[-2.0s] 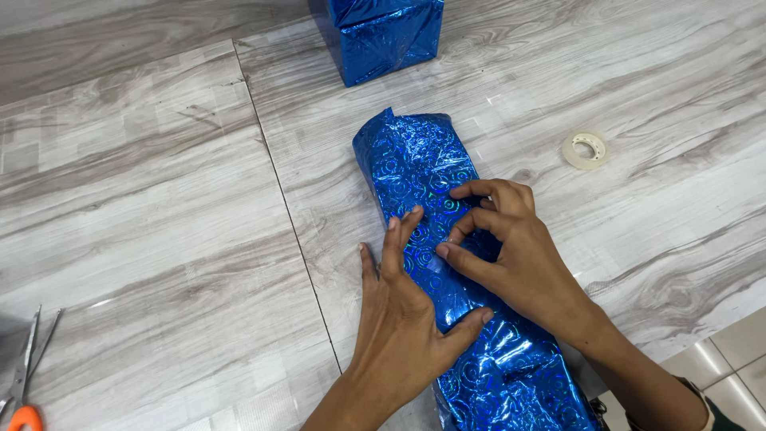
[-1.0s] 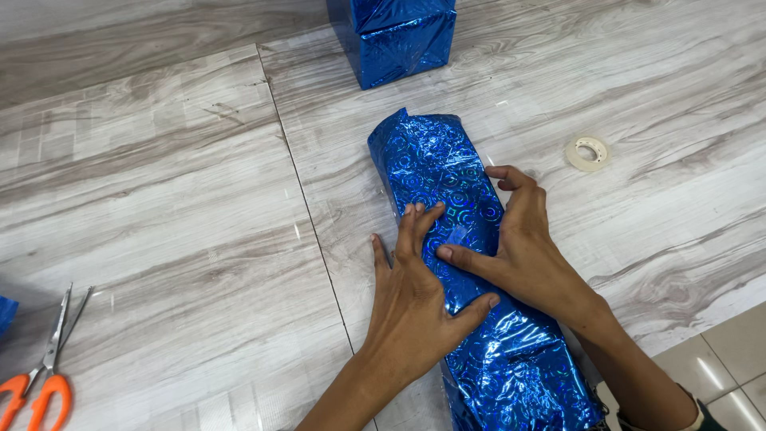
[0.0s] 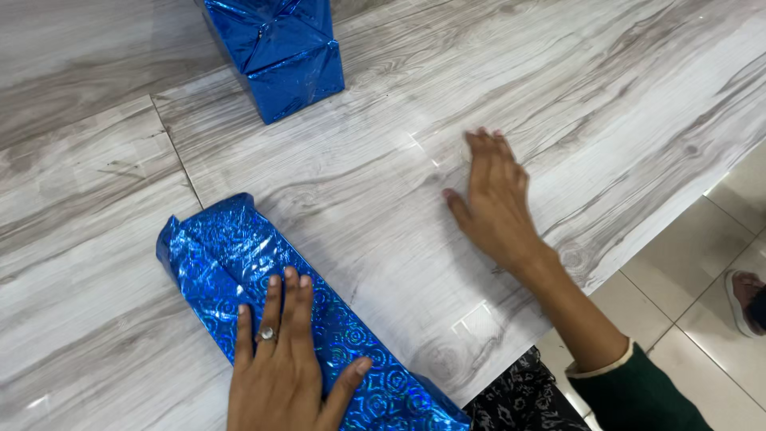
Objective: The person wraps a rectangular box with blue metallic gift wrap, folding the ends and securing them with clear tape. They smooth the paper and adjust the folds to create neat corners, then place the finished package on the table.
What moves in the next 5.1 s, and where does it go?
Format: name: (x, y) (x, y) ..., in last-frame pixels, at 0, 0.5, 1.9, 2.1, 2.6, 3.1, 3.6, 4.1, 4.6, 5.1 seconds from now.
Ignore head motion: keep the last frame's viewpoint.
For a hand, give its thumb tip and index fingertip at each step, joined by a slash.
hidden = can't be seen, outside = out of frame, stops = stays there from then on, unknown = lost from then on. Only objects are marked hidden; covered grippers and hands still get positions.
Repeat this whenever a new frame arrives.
long box wrapped in blue metallic paper: (305, 329) (285, 302) (180, 273) stops
roll of clear tape: (435, 188) (406, 218) (306, 267) (311, 270) (310, 282) (370, 355) stops
small strip of clear tape: (238, 250) (159, 245) stops
small strip of clear tape: hidden hidden hidden hidden hidden (315, 122) (341, 96) (247, 149) (153, 275) (147, 290)
left hand: (364, 361)/(294, 281) (390, 391)/(321, 292) (239, 290)/(241, 289) (280, 301)/(279, 289) (307, 309)/(286, 277) (357, 338)/(353, 311) (342, 334)/(350, 312) (258, 336)/(253, 322) (168, 316)/(130, 283) (147, 305)/(148, 301)
right hand: (446, 191)/(471, 130) (417, 269)/(417, 223) (323, 242)/(304, 275) (330, 236)/(311, 280) (324, 246)/(312, 266) (316, 128)/(327, 117) (342, 86)/(343, 97) (249, 137)/(257, 145) (162, 268)/(173, 272) (148, 286)/(140, 276)

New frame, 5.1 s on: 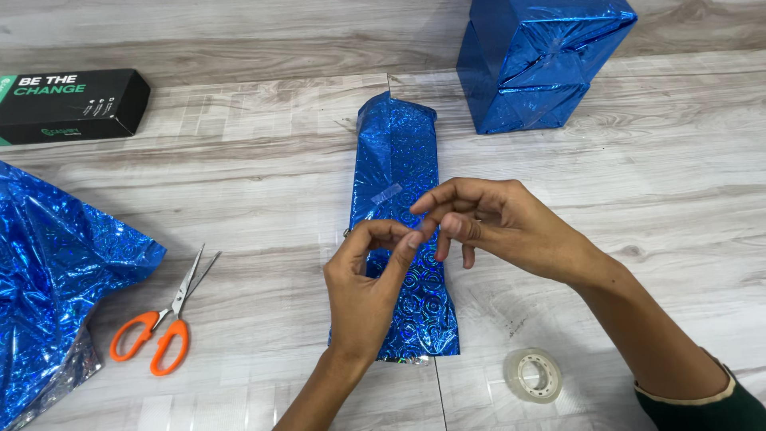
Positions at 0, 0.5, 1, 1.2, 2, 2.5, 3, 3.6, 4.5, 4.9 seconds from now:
long box wrapped in blue metallic paper: (396, 220) (396, 220) (387, 292) (381, 301) (377, 298) (379, 300) (377, 312) (377, 311) (382, 306) (413, 296)
small strip of clear tape: (385, 194) (385, 194) (382, 258) hidden hidden hidden hidden hidden hidden (406, 264)
small strip of clear tape: (424, 227) (440, 206) (485, 152) (480, 154) (398, 184) (409, 197) (406, 213) (418, 210) hidden hidden
left hand: (418, 239)/(412, 236) (388, 222)/(379, 194) (405, 330)/(394, 308) (393, 268)/(383, 253) (401, 210)/(375, 177) (394, 204)/(398, 199) (393, 206)/(396, 199) (398, 209)/(396, 199) (386, 191)/(352, 170) (385, 161)/(339, 152)
right hand: (442, 226)/(419, 214) (453, 198)/(444, 201) (499, 152)/(485, 157) (492, 151)/(480, 159) (404, 185)/(409, 179) (415, 196)/(420, 188) (416, 225)/(414, 217) (465, 215)/(426, 210) (463, 239)/(478, 213) (478, 251)/(500, 204)

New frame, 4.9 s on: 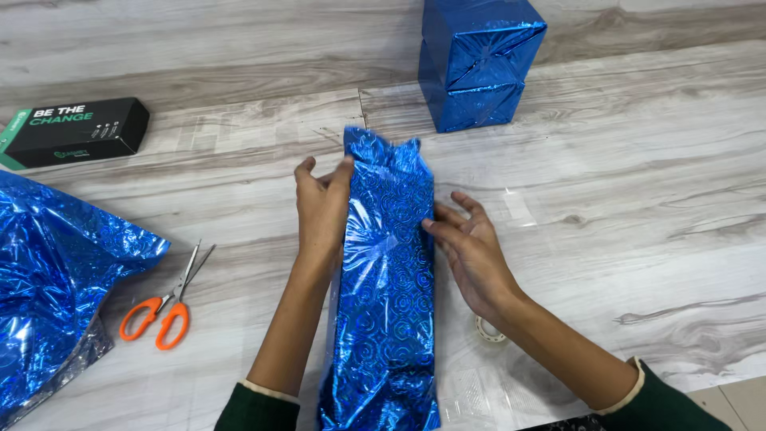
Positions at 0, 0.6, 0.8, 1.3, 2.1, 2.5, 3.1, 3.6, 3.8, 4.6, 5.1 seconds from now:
long box wrapped in blue metallic paper: (385, 275) (421, 197) (429, 228) (436, 243) (429, 242) (435, 241) (432, 238) (434, 236) (431, 240) (435, 248) (428, 251)
left hand: (347, 152)/(312, 150) (387, 143)/(348, 89) (384, 162)/(353, 111) (471, 232)/(475, 206) (482, 241)/(485, 214) (491, 237)/(483, 208) (489, 230)/(484, 207) (495, 243)/(476, 187) (517, 266)/(475, 195) (448, 222)/(474, 188) (376, 209)/(325, 152)
right hand: (429, 221)/(450, 187) (485, 176)/(522, 92) (475, 185)/(512, 110) (482, 185)/(511, 105) (534, 162)/(522, 135) (525, 180)/(491, 137) (549, 130)/(532, 86) (493, 230)/(476, 176) (500, 217)/(472, 183) (489, 219)/(462, 195) (484, 199)/(467, 179)

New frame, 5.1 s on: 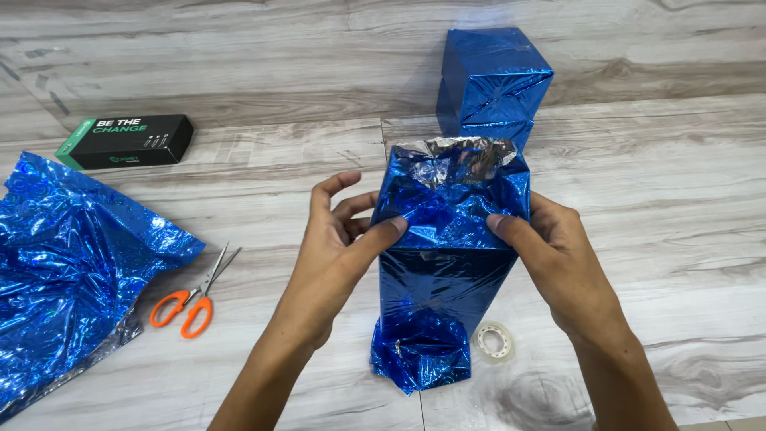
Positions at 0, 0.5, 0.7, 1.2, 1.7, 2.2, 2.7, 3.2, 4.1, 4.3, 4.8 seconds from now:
long box wrapped in blue metallic paper: (440, 263) (438, 267) (438, 266) (436, 265) (440, 265) (438, 266) (437, 268) (442, 272) (449, 277) (458, 285) (452, 292)
left hand: (397, 222)/(353, 171) (409, 211)/(374, 166) (408, 212)/(379, 168) (414, 197)/(392, 151) (372, 128)/(318, 58) (398, 208)/(363, 158) (397, 228)/(350, 176) (408, 257)/(376, 209) (428, 270)/(421, 221) (445, 277)/(457, 215) (471, 247)/(472, 142)
right hand: (494, 220)/(478, 202) (489, 222)/(506, 169) (487, 241)/(521, 197) (413, 276)/(414, 233) (407, 284)/(413, 242) (408, 282)/(407, 228) (405, 290)/(441, 217) (432, 208)/(476, 125) (521, 220)/(562, 171) (508, 228)/(509, 205) (502, 226)/(509, 199)

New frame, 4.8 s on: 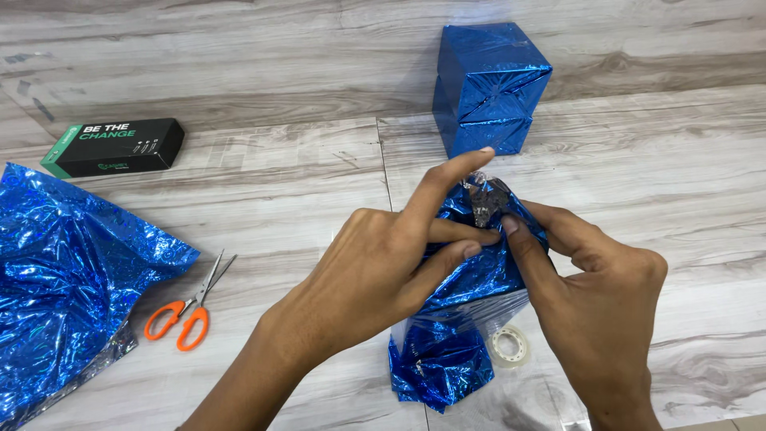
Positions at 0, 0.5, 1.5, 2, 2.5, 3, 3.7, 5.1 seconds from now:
long box wrapped in blue metallic paper: (461, 297) (467, 301) (472, 302) (469, 307) (473, 301) (469, 307) (491, 319) (464, 270)
left hand: (481, 250)/(481, 138) (481, 256)/(494, 135) (470, 263)/(557, 139) (477, 251)/(433, 174) (460, 243)/(436, 122) (440, 256)/(458, 131) (487, 320)/(557, 181) (476, 265)/(475, 239)
right hand: (512, 226)/(520, 198) (542, 251)/(582, 180) (486, 316)/(534, 236) (481, 324)/(520, 251) (535, 280)/(590, 206) (490, 260)/(480, 231) (494, 300)/(504, 311) (468, 259)/(481, 256)

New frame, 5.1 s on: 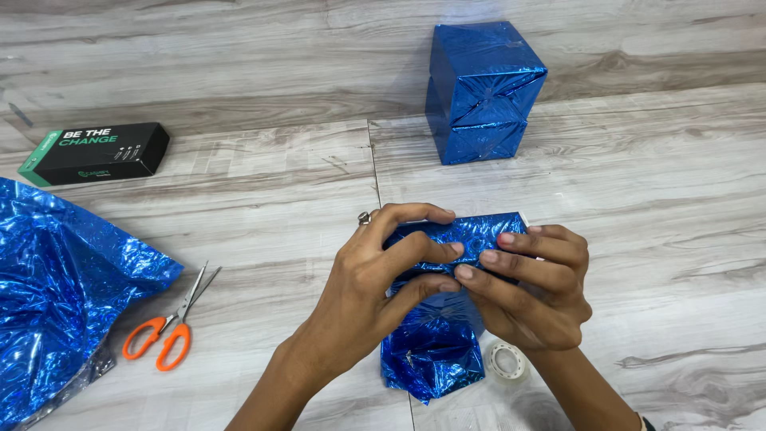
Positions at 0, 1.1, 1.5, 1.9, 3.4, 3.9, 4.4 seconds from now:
long box wrapped in blue metallic paper: (443, 293) (440, 284) (448, 286) (444, 278) (472, 302) (478, 316) (476, 326)
small strip of clear tape: hidden hidden hidden (437, 285) (464, 308) stops
small strip of clear tape: hidden hidden hidden hidden (572, 181) (561, 184) (511, 213)
left hand: (455, 288)/(453, 262) (449, 253)/(444, 240) (449, 245)/(439, 232) (436, 215)/(406, 155) (462, 238)/(454, 236) stops
right hand: (448, 279)/(461, 278) (468, 270)/(450, 256) (567, 269)/(564, 263) (624, 300)/(646, 268) (577, 174)/(578, 180) (565, 177)/(570, 177) (522, 218)/(518, 201)

